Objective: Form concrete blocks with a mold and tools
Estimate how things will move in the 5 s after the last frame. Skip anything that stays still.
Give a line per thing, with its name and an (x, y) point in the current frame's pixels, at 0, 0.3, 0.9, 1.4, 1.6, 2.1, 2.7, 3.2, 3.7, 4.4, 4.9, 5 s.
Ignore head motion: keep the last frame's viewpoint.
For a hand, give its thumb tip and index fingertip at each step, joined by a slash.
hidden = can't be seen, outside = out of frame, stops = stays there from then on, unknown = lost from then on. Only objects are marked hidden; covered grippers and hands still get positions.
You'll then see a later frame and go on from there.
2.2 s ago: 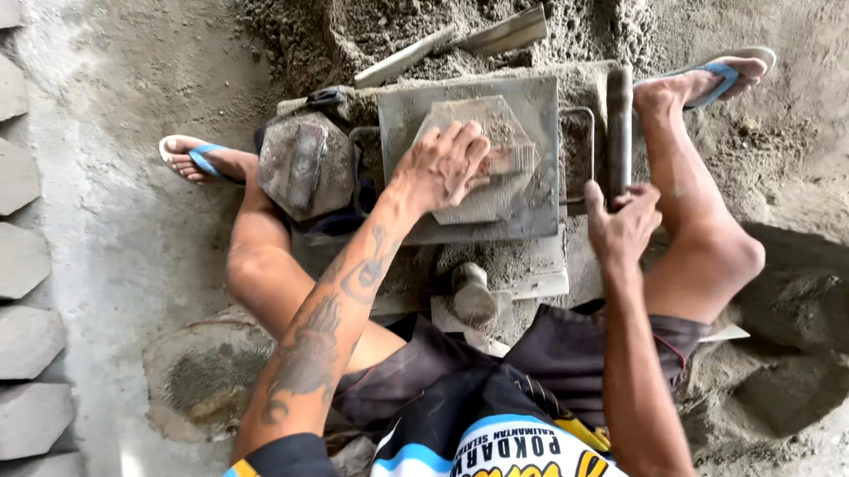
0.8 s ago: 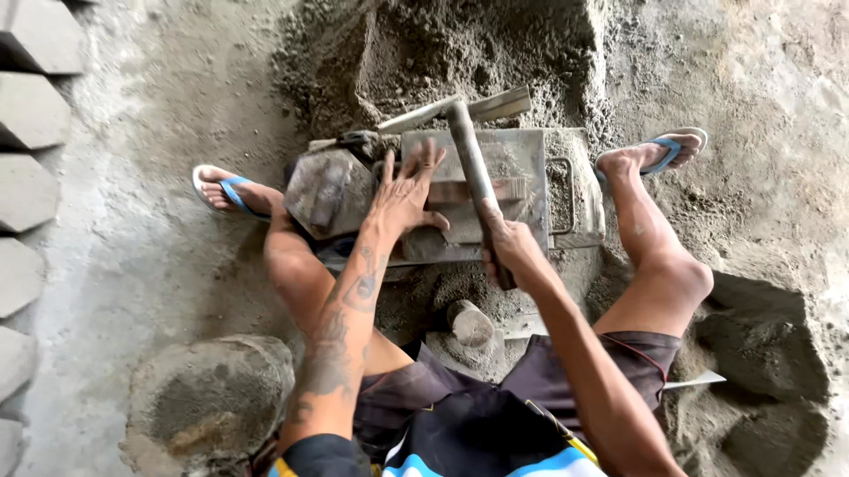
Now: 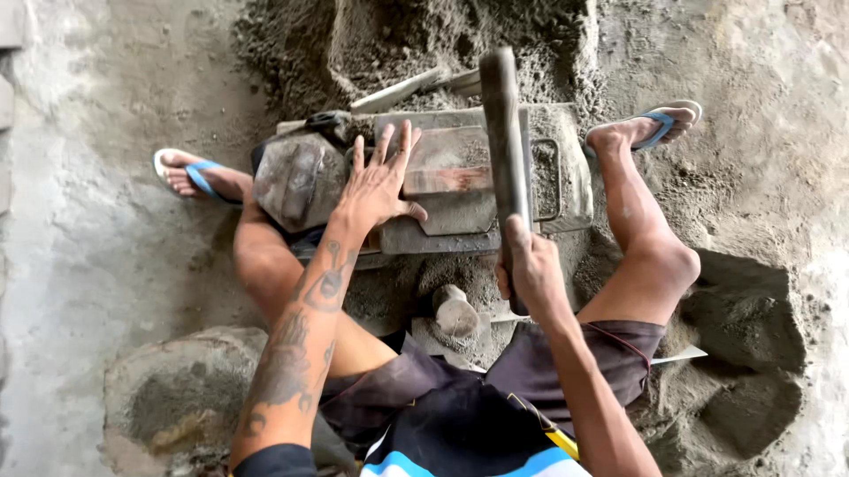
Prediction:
hexagonal tamper with reddish wooden handle: (444, 180) (445, 180) (446, 178) (460, 177) (460, 177) (457, 179) (211, 222) (157, 416) stops
thick metal rod: (508, 179) (494, 192) (475, 193) (555, 183) (539, 185) (523, 178) stops
flat rectangular metal trowel: (679, 355) (679, 355) (679, 355) (679, 355) (679, 355) hidden hidden hidden hidden hidden (667, 380) (714, 416)
left hand: (434, 222)/(414, 124) (438, 221)/(411, 124) (433, 221)/(411, 127) (471, 203)/(458, 130) (463, 199)/(455, 132) (438, 177)/(450, 164) (210, 235)/(189, 223) (174, 418)/(142, 423) (134, 344)/(114, 322) (735, 379)/(753, 344) (643, 357)/(621, 339) (662, 352)/(642, 337)
right hand: (508, 214)/(496, 263) (501, 215)/(492, 268) (482, 219)/(477, 263) (563, 196)/(543, 237) (545, 205)/(538, 239) (483, 190)/(483, 165) (257, 224)/(221, 195) (174, 389)/(152, 391) (179, 333)/(154, 308) (780, 354)/(748, 313) (664, 394)/(654, 397) (703, 429)/(697, 427)

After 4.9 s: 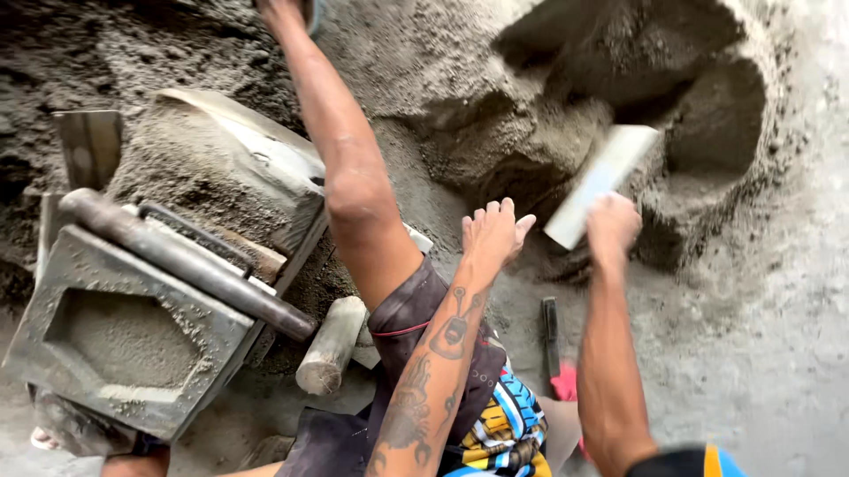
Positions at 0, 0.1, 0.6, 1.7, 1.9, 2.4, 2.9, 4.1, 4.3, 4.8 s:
flat rectangular metal trowel: (601, 186) (660, 200) (194, 326) outside outside (37, 446) outside (504, 248) (524, 221) (573, 188)
left hand: (537, 219)/(510, 211) (541, 211)/(519, 202) (15, 443)/(50, 413) outside outside (37, 437)/(82, 411) (38, 429)/(105, 391) (519, 237)/(494, 227) (522, 232)/(503, 222) (516, 218)/(519, 202)
right hand: (603, 208)/(598, 216) (655, 225)/(650, 226) (263, 259)/(278, 232) (109, 389)/(145, 392) (180, 369)/(205, 370) (133, 371)/(146, 357) (107, 311)/(113, 306) (503, 249)/(504, 253) (515, 221)/(514, 224) (560, 201)/(560, 195)

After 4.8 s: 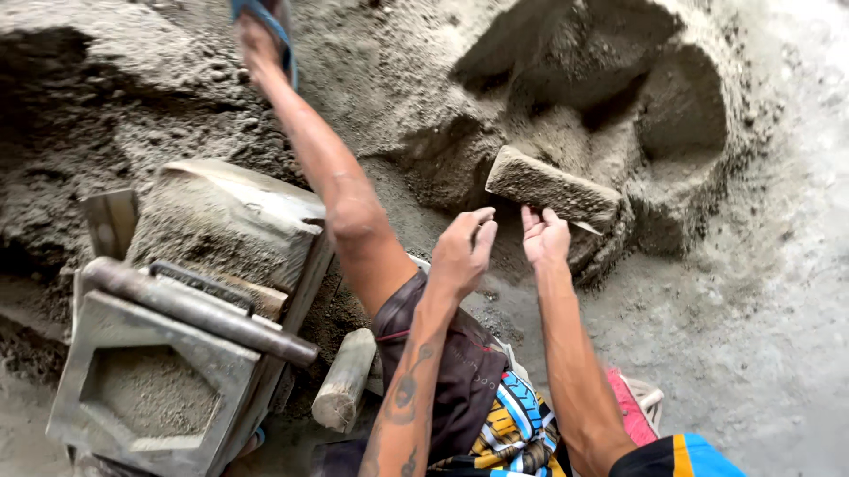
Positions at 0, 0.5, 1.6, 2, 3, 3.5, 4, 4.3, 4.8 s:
flat rectangular metal trowel: (552, 192) (377, 146) (124, 443) (160, 364) (132, 381) (126, 388) (148, 380) (357, 203) (515, 173)
left hand: (486, 226)/(489, 211) (53, 453)/(61, 394) outside (60, 470)/(26, 443) (92, 424)/(50, 418) (75, 446)/(41, 424) (58, 426)/(27, 403) (322, 273)/(244, 213) (400, 217)/(391, 168)
right hand: (547, 207)/(547, 201) (379, 190)/(388, 191) (124, 455)/(149, 419) (145, 394)/(191, 356) (132, 401)/(177, 375) (124, 402)/(156, 391) (159, 386)/(177, 390) (342, 265)/(382, 276) (491, 157)/(518, 152)

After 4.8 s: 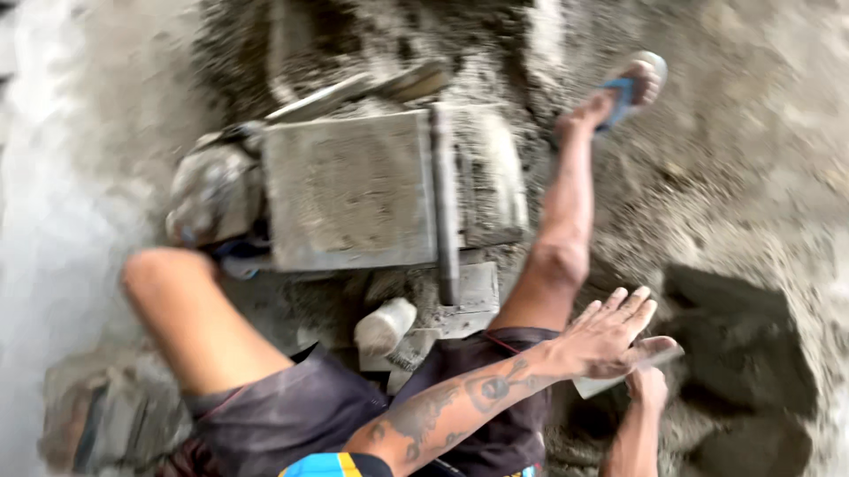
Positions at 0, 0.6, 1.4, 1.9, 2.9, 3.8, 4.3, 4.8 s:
hexagonal press plate with grey metal handle: (212, 195) (212, 195) (212, 195) (195, 186) (247, 163) (337, 194) (325, 198) (325, 198)
thick metal rod: (444, 203) (444, 203) (444, 203) (444, 203) (444, 203) (444, 203) (428, 201) (416, 198)
flat rectangular metal trowel: (626, 371) (617, 370) (601, 367) stops
left hand: (669, 344)/(651, 301) (322, 242)/(302, 173) (222, 228)/(208, 160) (195, 191)/(167, 186) (256, 188)/(204, 149) (335, 214)/(324, 174) (286, 197)/(268, 158) (283, 192)/(223, 186)
right hand: (638, 348)/(650, 365) (268, 152)/(216, 173) (215, 156)/(187, 167) (180, 162)/(168, 154) (257, 181)/(234, 140) (347, 213)/(354, 178) (388, 212)/(408, 192) (390, 253)/(383, 291)

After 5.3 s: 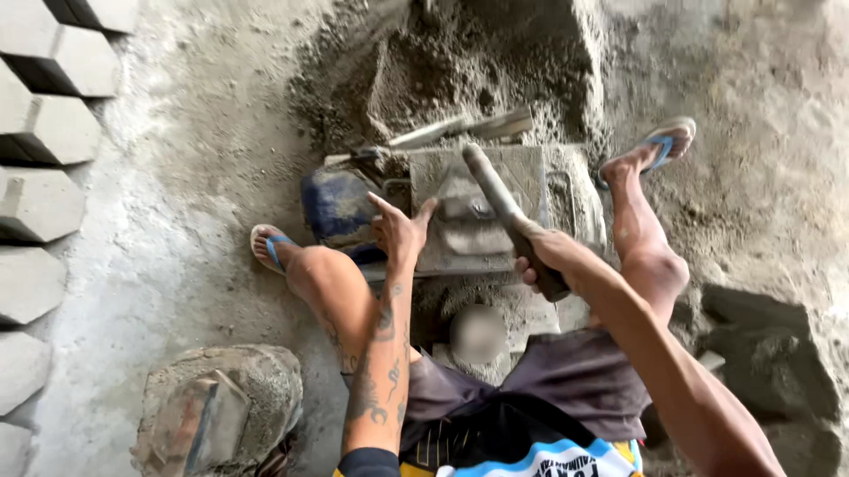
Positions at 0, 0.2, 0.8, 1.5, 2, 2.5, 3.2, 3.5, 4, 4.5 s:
hexagonal press plate with grey metal handle: (475, 209) (475, 209) (475, 209) (475, 209) (475, 209) (475, 209) (476, 227) (481, 324) (481, 346) (486, 403)
thick metal rod: (515, 221) (554, 156) (518, 246) (495, 244) (595, 252) (591, 211) (599, 217) stops
square steel mold with hexagonal cavity: (476, 209) (476, 209) (476, 209) (476, 209) (476, 209) (476, 209) (477, 229) (482, 319) (483, 327) (472, 331)
left hand: (432, 198)/(366, 191) (430, 209)/(367, 195) (429, 211)/(365, 191) (426, 212)/(364, 195) (428, 209)/(372, 196) (420, 208)/(373, 193) (387, 233)/(377, 230) (388, 300)/(390, 322) (391, 303)/(402, 331) (400, 314)/(393, 331)
right hand: (516, 212)/(515, 254) (554, 176)/(535, 233) (521, 251)/(519, 291) (508, 258)/(501, 296) (612, 252)/(586, 296) (578, 240)/(584, 264) (547, 180)/(549, 193) (549, 269)/(545, 276) (554, 286)/(556, 302) (531, 301)/(535, 314)

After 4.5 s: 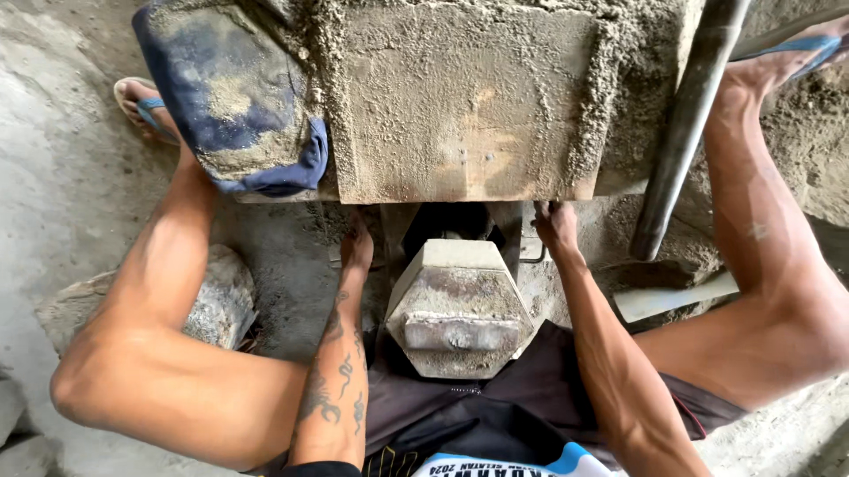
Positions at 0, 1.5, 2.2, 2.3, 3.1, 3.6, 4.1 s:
hexagonal press plate with grey metal handle: (459, 325) (371, 301) (283, 100) (241, 90) stops
square steel mold with hexagonal cavity: (451, 245) hidden (447, 207) (447, 207) (447, 207) (447, 207) hidden
hexagonal concrete block: (459, 265) (459, 265) (459, 265) (459, 265) (461, 264) (459, 283) outside
left hand: (359, 220)/(354, 230) (393, 326)/(379, 275) (262, 75)/(200, 60) (256, 90)/(200, 72) (365, 232)/(413, 223) (353, 242)/(407, 231) outside
right hand: (534, 199)/(536, 213) (411, 301)/(389, 257) (268, 66)/(204, 34) unknown

